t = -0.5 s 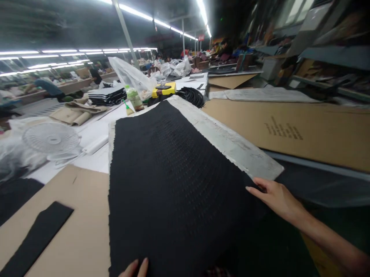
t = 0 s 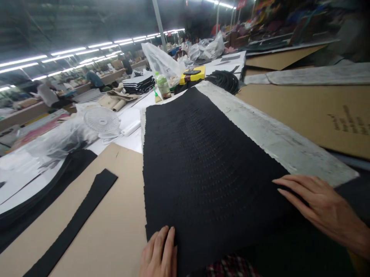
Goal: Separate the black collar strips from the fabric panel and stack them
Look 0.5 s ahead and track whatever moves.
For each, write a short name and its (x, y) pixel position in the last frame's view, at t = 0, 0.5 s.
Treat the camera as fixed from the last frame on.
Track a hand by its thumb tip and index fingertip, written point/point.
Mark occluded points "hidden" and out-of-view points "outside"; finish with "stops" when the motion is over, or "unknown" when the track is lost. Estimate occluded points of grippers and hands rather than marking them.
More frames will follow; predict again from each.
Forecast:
right hand: (284, 193)/(273, 183) (278, 199)/(267, 189)

